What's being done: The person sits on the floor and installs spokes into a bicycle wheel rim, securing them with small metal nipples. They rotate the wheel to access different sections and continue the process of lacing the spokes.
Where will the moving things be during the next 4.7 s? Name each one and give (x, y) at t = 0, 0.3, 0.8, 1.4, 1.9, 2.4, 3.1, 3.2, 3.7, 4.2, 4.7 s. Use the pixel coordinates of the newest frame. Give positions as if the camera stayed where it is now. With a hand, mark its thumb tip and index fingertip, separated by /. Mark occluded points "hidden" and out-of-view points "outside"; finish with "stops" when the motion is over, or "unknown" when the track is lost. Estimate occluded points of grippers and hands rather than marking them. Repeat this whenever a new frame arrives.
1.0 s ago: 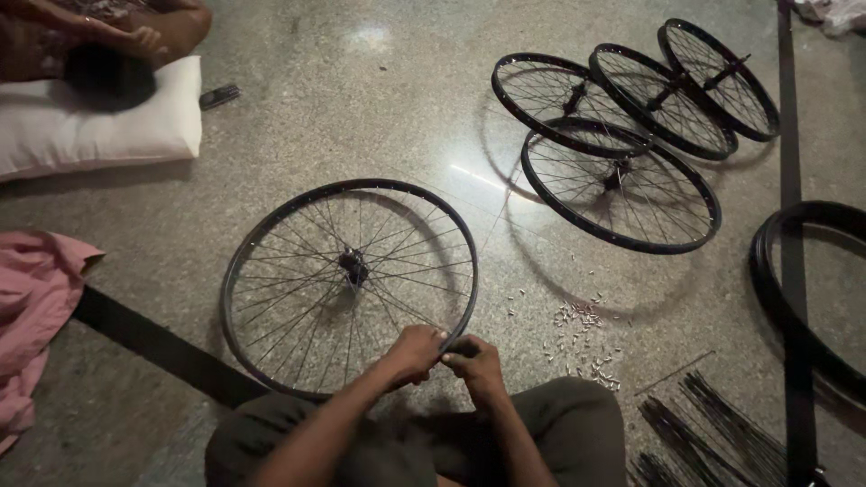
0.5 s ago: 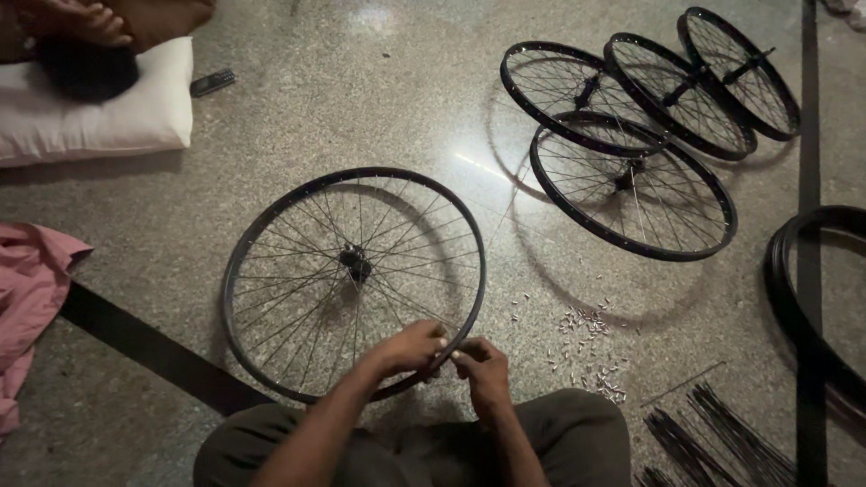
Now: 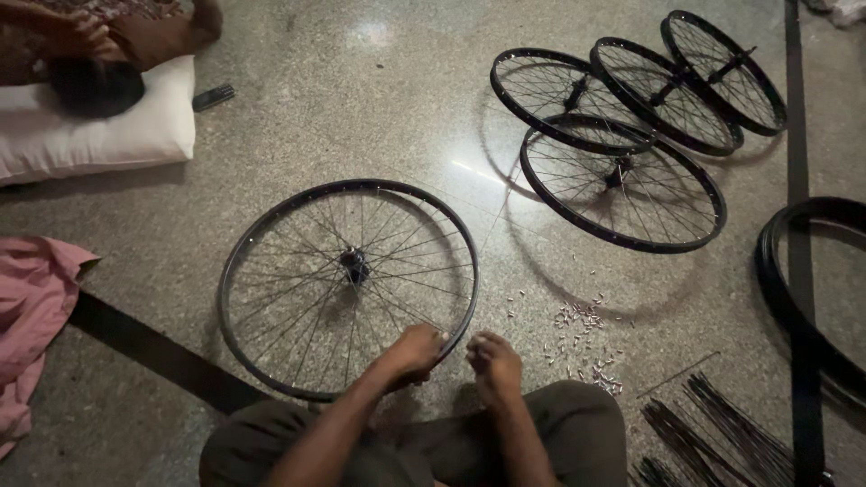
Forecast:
black spoked bicycle wheel: (350, 281) (354, 283) (354, 281) (359, 278) (363, 274) (360, 274) (361, 278) (361, 278) (359, 278) (365, 271) (369, 265)
left hand: (445, 337)/(437, 352) (444, 339)/(434, 355) (441, 346)/(434, 356) (438, 347)/(428, 366) (422, 341)/(425, 338) (445, 337)/(442, 343) (448, 337)/(444, 348) (449, 337)/(444, 348) (448, 348)/(439, 355) (446, 344)/(441, 344) (448, 338)/(440, 339)
right hand: (479, 344)/(477, 337) (488, 341)/(484, 332) (482, 336)/(480, 331) (480, 339)/(479, 327) (469, 337)/(469, 330) (466, 352)/(465, 344) (449, 357)/(452, 353) (450, 356)/(453, 353) (447, 358)/(450, 351) (450, 353)/(451, 349) (448, 347)/(450, 346)

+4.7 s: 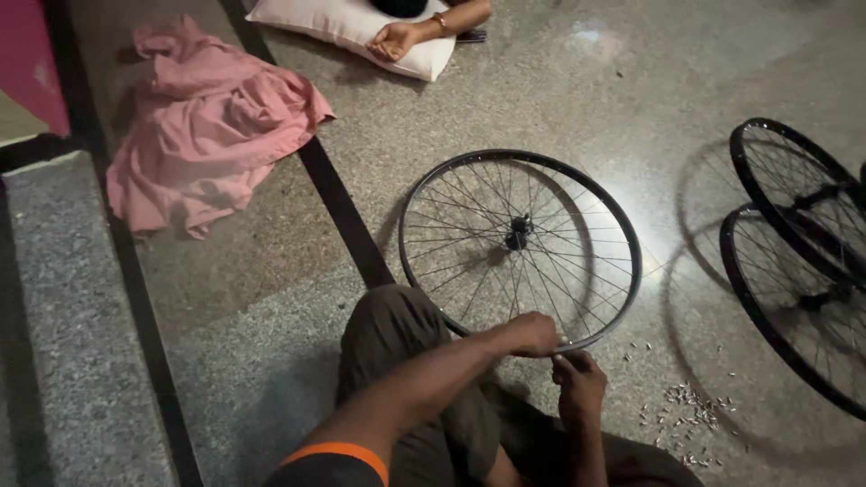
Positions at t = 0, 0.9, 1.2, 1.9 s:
left hand: (552, 348)/(541, 345) (553, 349)/(537, 348) (558, 351)/(539, 352) (551, 371)/(539, 356)
right hand: (555, 355)/(557, 355) (555, 360)/(556, 359) (554, 360)/(554, 360) (671, 386)/(675, 388)

